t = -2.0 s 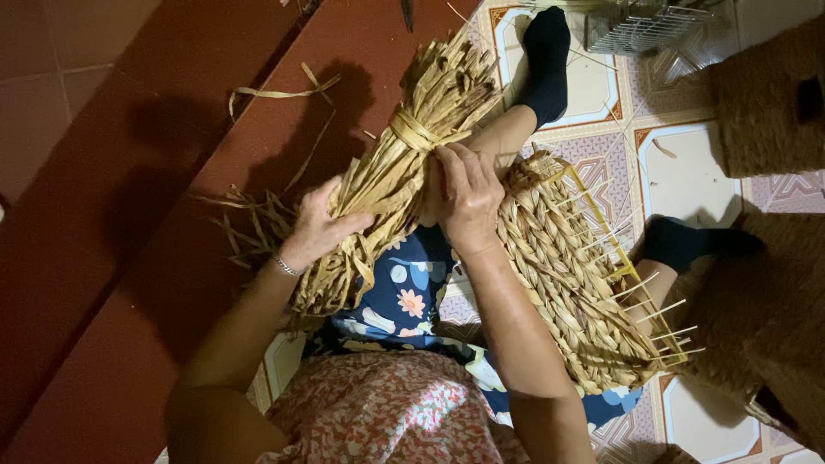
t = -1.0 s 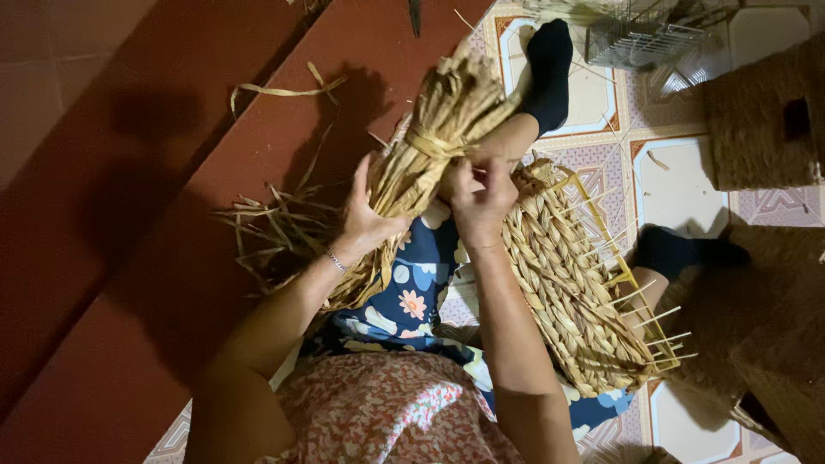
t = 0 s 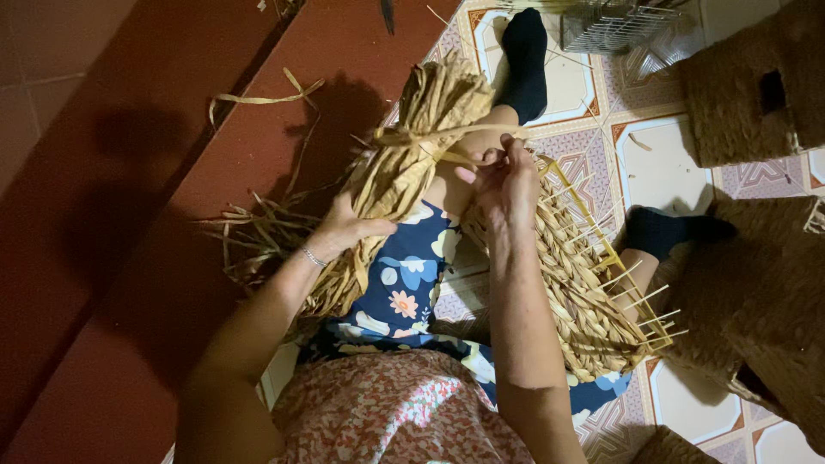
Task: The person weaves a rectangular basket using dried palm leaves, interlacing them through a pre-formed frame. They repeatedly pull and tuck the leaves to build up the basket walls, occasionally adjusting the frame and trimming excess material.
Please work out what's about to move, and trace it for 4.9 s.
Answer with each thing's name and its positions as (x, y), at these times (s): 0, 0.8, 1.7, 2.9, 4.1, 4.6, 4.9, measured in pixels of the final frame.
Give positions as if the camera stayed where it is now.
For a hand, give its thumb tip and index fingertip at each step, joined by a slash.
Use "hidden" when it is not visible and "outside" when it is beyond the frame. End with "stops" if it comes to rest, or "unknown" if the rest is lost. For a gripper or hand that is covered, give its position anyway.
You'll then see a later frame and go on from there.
bundle of dried leaves: (389, 187) (383, 182) (312, 166) (325, 148) stops
partly woven basket with yellow frame: (583, 273) (583, 273) (583, 273) (583, 273) (583, 273) (647, 302) (649, 299)
long dried leaf strand: (445, 134) (378, 167) (304, 228) (393, 162) (522, 262) (549, 264) (552, 272)
left hand: (393, 226)/(390, 191) (348, 234)/(342, 201) (300, 145)/(300, 125) (369, 178)/(367, 165) (608, 351)/(632, 345) (648, 356)/(669, 348) (645, 365)/(663, 360)
right hand: (518, 142)/(500, 137) outside (354, 301)/(357, 311) (425, 161)/(422, 147) (635, 404)/(644, 396) (658, 369)/(670, 370) (644, 387)/(660, 394)

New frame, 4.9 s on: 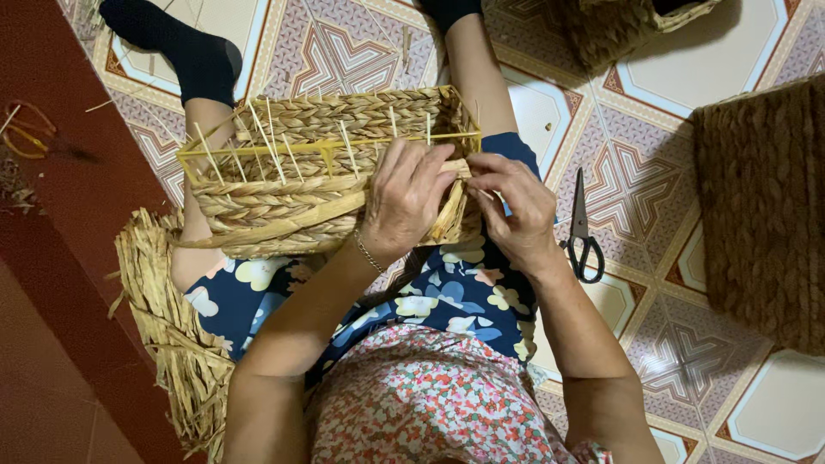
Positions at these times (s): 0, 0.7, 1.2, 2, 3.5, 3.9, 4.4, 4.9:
partly woven basket with yellow frame: (329, 170) (327, 177) (329, 175) (331, 180) (385, 158) (361, 169) (342, 179) (348, 179)
long dried leaf strand: (316, 215) (315, 220) (423, 161) (390, 232) (274, 270) stops
long dried leaf strand: hidden hidden hidden hidden (155, 270) (161, 212) (271, 225) (290, 228)
thin wooden stick: hidden hidden hidden (428, 159) (465, 116) (432, 135) (455, 202) (451, 164)
left hand: (450, 171)/(447, 153) (439, 212)/(440, 198) (405, 163)/(412, 112) (396, 187)/(393, 177) (132, 262)/(139, 258) (155, 235)/(153, 221) (419, 184)/(417, 165) (428, 193)/(438, 180)
right hand: (472, 186)/(478, 181) (439, 165)/(433, 152) (445, 172)/(445, 161) (428, 176)/(436, 176) (471, 140)/(471, 134) (451, 150)/(458, 143) (452, 196)/(452, 190) (451, 171)/(458, 167)

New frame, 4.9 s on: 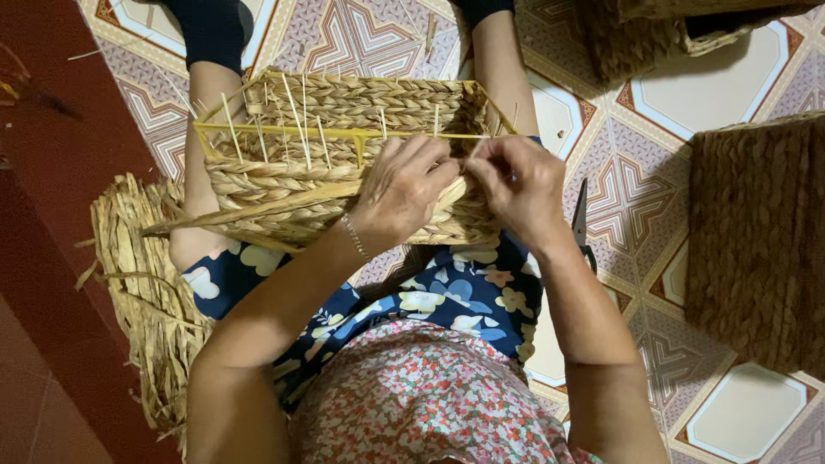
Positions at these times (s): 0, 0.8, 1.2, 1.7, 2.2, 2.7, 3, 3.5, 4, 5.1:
long dried leaf strand: (277, 245) hidden hidden (306, 234) (260, 230) (285, 228) (261, 171) (315, 129) (324, 132) (268, 182)
long dried leaf strand: (297, 201) (287, 208) (326, 190) (317, 164) (286, 189) (307, 183) (255, 189) (282, 213) (295, 244) (394, 215)
thin wooden stick: (474, 151) (480, 126) stops
left hand: (442, 179)/(455, 167) (385, 159)/(393, 155) (416, 167)/(415, 116) (426, 205)/(423, 208) (379, 175)/(381, 169) (404, 240)/(398, 213) (368, 178)/(359, 171) (399, 171)/(402, 164) (423, 196)/(427, 195) (362, 208)/(359, 189)
right hand: (469, 159)/(478, 155) (448, 179)/(450, 162) (458, 173)/(460, 160) (446, 170)/(450, 147) (442, 166)/(454, 175) (438, 152)/(431, 143) (445, 193)/(433, 161) (445, 172)/(449, 160) (436, 161)/(435, 153) (506, 163)/(514, 163)

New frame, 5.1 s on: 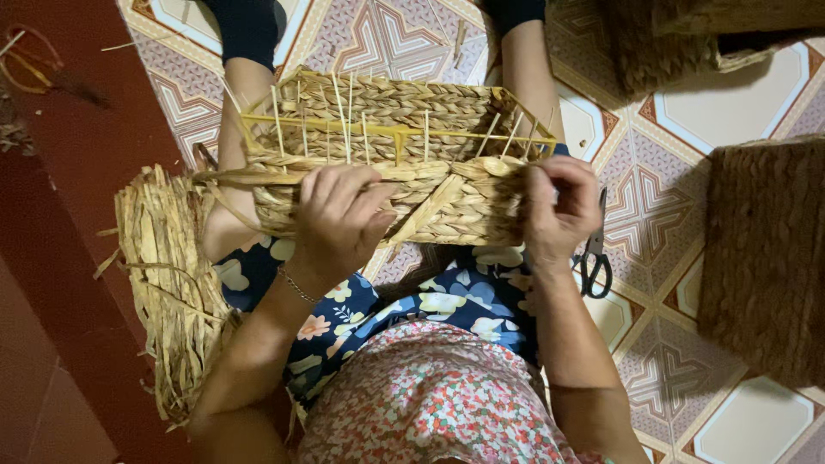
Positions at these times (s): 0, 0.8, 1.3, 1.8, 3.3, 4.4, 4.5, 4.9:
partly woven basket with yellow frame: (393, 157) (397, 177) (405, 196) (401, 196) (388, 170) (390, 167) stops
long dried leaf strand: (303, 175) (352, 183) stops
long dried leaf strand: (423, 213) (423, 213) (423, 213) (423, 213) (329, 249) (334, 241) stops
thin wooden stick: hidden hidden hidden (438, 61) (454, 142) (453, 132) (455, 146) (455, 136)
left hand: (392, 206)/(390, 187) (261, 197)/(259, 177) (265, 232)/(257, 213) (264, 227)/(264, 211) (435, 215)/(437, 202) (462, 218)/(451, 202) (467, 219)/(455, 196) (451, 197)/(451, 175)
right hand: (536, 169)/(544, 170) (540, 98)/(521, 92) (453, 56)/(458, 48) (448, 61)/(441, 61) (452, 112)/(458, 115) (453, 127)/(454, 130) (447, 124)/(447, 125) (455, 114)/(456, 118)

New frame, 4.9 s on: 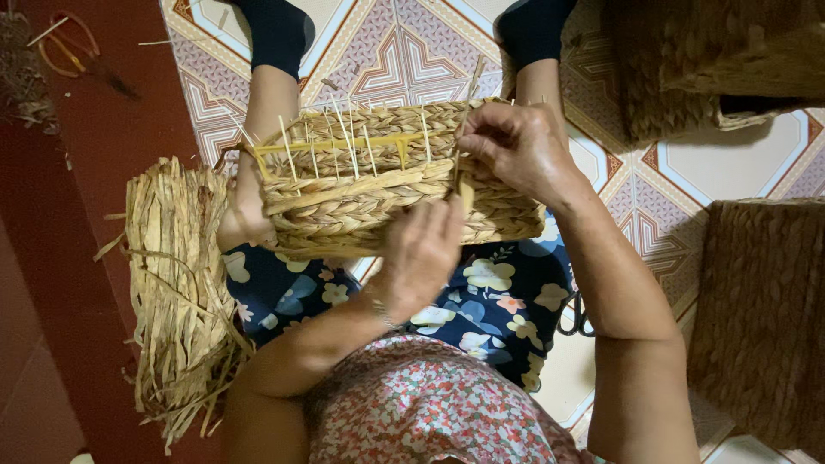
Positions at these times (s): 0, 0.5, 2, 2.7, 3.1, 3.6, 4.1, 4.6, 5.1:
long dried leaf strand: (355, 188) hidden hidden (350, 219) (356, 215) (257, 172) (408, 303) (371, 290) (414, 313)
long dried leaf strand: (335, 249) (299, 206) (255, 139) (316, 188) (294, 184) (300, 177) (307, 170) stops
thin wooden stick: (458, 157) (465, 127) stops
left hand: (452, 215)/(454, 193) (400, 182)/(391, 173) (386, 178)/(375, 145) (293, 202)/(277, 204) (338, 223)/(334, 210) (121, 147)/(117, 147) (415, 181)/(416, 159) (360, 102)/(380, 85) (425, 171)/(437, 174)
right hand: (463, 136)/(464, 140) (450, 180)/(444, 161) (428, 183)/(420, 169) (423, 150)/(438, 127) (412, 191)/(401, 165) (416, 198)/(428, 185) (426, 195)/(428, 170) (425, 200)/(415, 164) (431, 197)/(428, 177)

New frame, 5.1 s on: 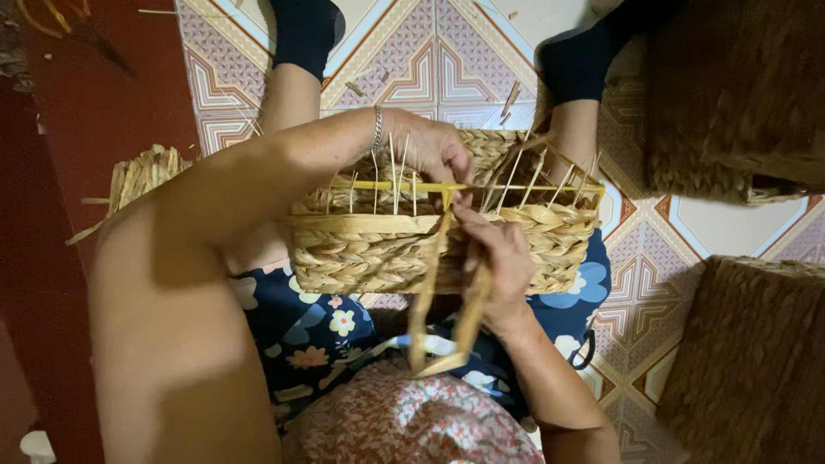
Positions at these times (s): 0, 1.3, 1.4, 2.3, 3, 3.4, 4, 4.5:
partly woven basket with yellow frame: (445, 213) (449, 220) (450, 220) (468, 213) (452, 211) (442, 209) (447, 204) (453, 207)
long dried leaf strand: (432, 361) (404, 95) (413, 95) (429, 156) (412, 238) (383, 215) (336, 207) (349, 212)
long dried leaf strand: (361, 223) (361, 223) (361, 223) (361, 223) (361, 223) (361, 223) (354, 229) (348, 234)
left hand: (454, 200)/(464, 203) (364, 163)/(382, 166) (360, 174)/(373, 175) (409, 149)/(402, 164) (395, 242)/(399, 239) (344, 232)/(342, 244) (244, 238)/(241, 241) (260, 239)/(257, 230)
right hand: (464, 242)/(468, 225) (473, 240)/(469, 227) (467, 250)/(462, 237) (492, 291)/(498, 276) (539, 208)/(539, 189) (520, 203)/(536, 195) (522, 196)/(529, 185) (468, 220)/(462, 194)

